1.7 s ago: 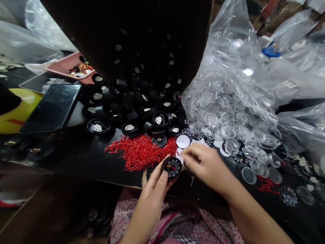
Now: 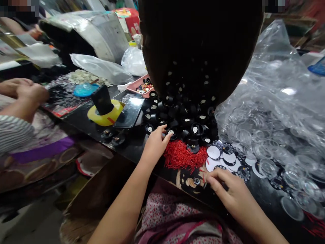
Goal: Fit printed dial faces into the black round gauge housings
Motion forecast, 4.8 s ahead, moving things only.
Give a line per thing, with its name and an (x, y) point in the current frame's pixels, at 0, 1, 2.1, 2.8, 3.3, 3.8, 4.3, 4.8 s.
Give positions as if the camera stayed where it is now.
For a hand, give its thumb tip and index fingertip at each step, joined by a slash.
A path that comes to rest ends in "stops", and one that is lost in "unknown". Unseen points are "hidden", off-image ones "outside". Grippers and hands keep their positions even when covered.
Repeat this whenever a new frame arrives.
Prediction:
black round gauge housing: (170, 134) (190, 174) (206, 175) (208, 180) (207, 180) (208, 181) (209, 181) (206, 177)
printed black dial face: hidden (220, 152) (211, 177) (212, 183) (212, 185) (213, 187) (214, 186) (220, 176)
left hand: (173, 133)/(169, 126) (185, 171)/(186, 168) (201, 173)/(204, 164) (208, 179)/(210, 168) (211, 184)/(210, 172) (211, 185)/(212, 173) (212, 185)/(213, 173) (208, 177)/(208, 169)
right hand: (207, 178)/(206, 185) (220, 153)/(219, 146) (218, 171)/(213, 170) (214, 174)/(216, 177) (212, 175)/(218, 180) (215, 177)/(219, 181) (214, 178)/(214, 175) (224, 173)/(222, 171)

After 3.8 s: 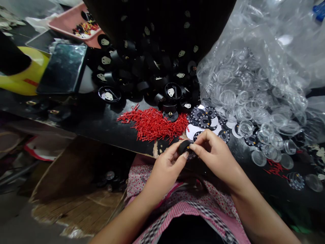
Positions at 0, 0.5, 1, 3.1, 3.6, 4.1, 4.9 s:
black round gauge housing: (185, 148) (187, 148) (183, 145) (168, 142) hidden hidden (181, 141)
printed black dial face: (190, 153) (191, 153) (197, 143) hidden (297, 181) stops
left hand: (189, 152)/(190, 140) (189, 151)/(191, 140) (184, 145)/(186, 136) (159, 137)/(168, 136) unknown
right hand: (192, 144)/(197, 147) (191, 145)/(192, 142) (202, 138)/(200, 137) (277, 159)/(270, 152) (293, 182)/(302, 174) (249, 157)/(243, 151) (206, 141)/(206, 128)

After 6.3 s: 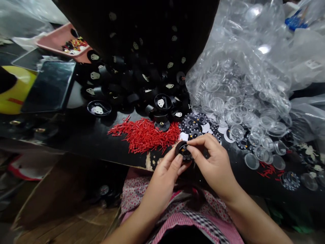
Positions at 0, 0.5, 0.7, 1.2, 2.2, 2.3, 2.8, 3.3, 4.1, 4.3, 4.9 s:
black round gauge housing: (184, 151) (186, 167) (169, 166) (165, 155) (176, 155) (176, 155) (179, 153) (182, 154) (189, 155) (191, 160) hidden
printed black dial face: (186, 152) (177, 154) (173, 154) (165, 155) hidden hidden (178, 152) (182, 153) (189, 156) hidden hidden
clear round plastic cover: hidden hidden hidden hidden hidden hidden hidden (239, 123) (190, 156) (190, 162) hidden
left hand: (181, 153)/(184, 143) (186, 170)/(190, 157) (173, 170)/(174, 158) (163, 155)/(165, 149) (178, 158)/(177, 149) (178, 158)/(177, 149) (178, 155)/(179, 146) unknown
right hand: (192, 147)/(190, 147) (195, 165)/(191, 158) (191, 164)/(186, 161) (179, 154)/(181, 156) (183, 159)/(184, 168) (183, 159)/(186, 168) (184, 152)/(183, 157) (239, 123)/(237, 114) (193, 147)/(189, 147) (193, 139)/(194, 154) (175, 155)/(177, 163)

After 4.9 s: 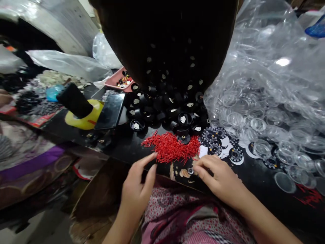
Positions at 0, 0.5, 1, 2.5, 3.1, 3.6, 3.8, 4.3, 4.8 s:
black round gauge housing: (184, 120) (188, 129) (206, 156) (197, 160) (200, 166) (179, 171) (177, 172) (180, 164) (184, 164)
printed black dial face: hidden hidden hidden (210, 161) (203, 170) (180, 172) (178, 171) (181, 164) (185, 165)
left hand: (152, 166)/(151, 153) (196, 139)/(191, 121) (194, 167)/(194, 157) (190, 159)/(195, 152) (199, 170)/(199, 158) (181, 172)/(181, 165) (177, 170)/(178, 166) (180, 164)/(184, 158) unknown
right hand: (197, 166)/(198, 174) (207, 162)/(203, 161) (212, 155)/(211, 142) (212, 156)/(207, 153) (205, 162)/(210, 163) (199, 163)/(197, 164) (195, 158)/(196, 161) (195, 166)/(196, 167) (196, 165)/(197, 171)

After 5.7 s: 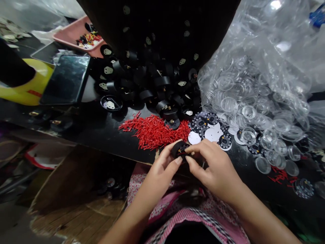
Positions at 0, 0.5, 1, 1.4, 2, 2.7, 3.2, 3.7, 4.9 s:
black round gauge housing: (180, 150) (185, 150) (190, 150) (193, 157) (189, 163) (174, 167) hidden hidden hidden
black round gauge housing: (111, 104) (111, 104) (111, 104) (111, 104) (111, 104) (111, 104) (111, 104) (108, 108) (191, 150)
printed black dial face: (182, 152) (186, 150) (191, 150) (194, 158) hidden hidden hidden hidden hidden
printed black dial face: hidden hidden hidden hidden hidden hidden hidden (214, 136) (195, 151)
clear round plastic cover: hidden hidden (262, 124) (195, 159) (189, 165) (174, 170) hidden hidden hidden
left hand: (183, 155)/(185, 143) (183, 150)/(185, 144) (182, 146)/(191, 142) (194, 156)/(195, 143) (192, 165)/(192, 148) (173, 172)/(176, 158) (141, 150)/(124, 119) (111, 110)/(105, 101) (186, 150)/(190, 139)
right hand: (189, 156)/(189, 159) (192, 150)/(192, 154) (250, 122)/(249, 119) (198, 148)/(190, 146) (192, 140)/(192, 155) (176, 146)/(178, 158) (153, 205)/(140, 166) (209, 142)/(208, 128) (201, 146)/(195, 144)

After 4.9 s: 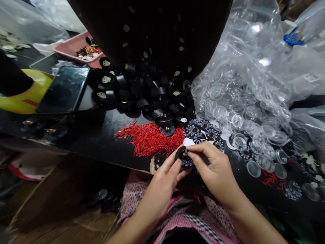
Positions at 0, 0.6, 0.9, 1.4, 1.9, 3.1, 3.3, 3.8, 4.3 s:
black round gauge housing: (185, 157) (187, 159) (181, 173) (149, 167) (152, 166) (172, 159) (173, 162) (178, 156) (182, 158)
printed black dial face: (187, 158) (190, 164) (174, 165) (150, 168) (153, 167) hidden hidden (178, 155) (183, 158)
left hand: (180, 157)/(184, 146) (186, 163)/(189, 150) (181, 175)/(183, 162) (146, 166)/(149, 158) (150, 167)/(152, 158) (174, 164)/(173, 153) (173, 168)/(173, 153) (174, 159)/(175, 149) (177, 160)/(177, 148)
right hand: (193, 153)/(188, 151) (192, 156)/(193, 154) (189, 170)/(184, 165) (172, 153)/(172, 153) (172, 155)/(175, 156) (180, 163)/(184, 172) (180, 164)/(185, 174) (182, 156)/(180, 161) (236, 132)/(235, 129)

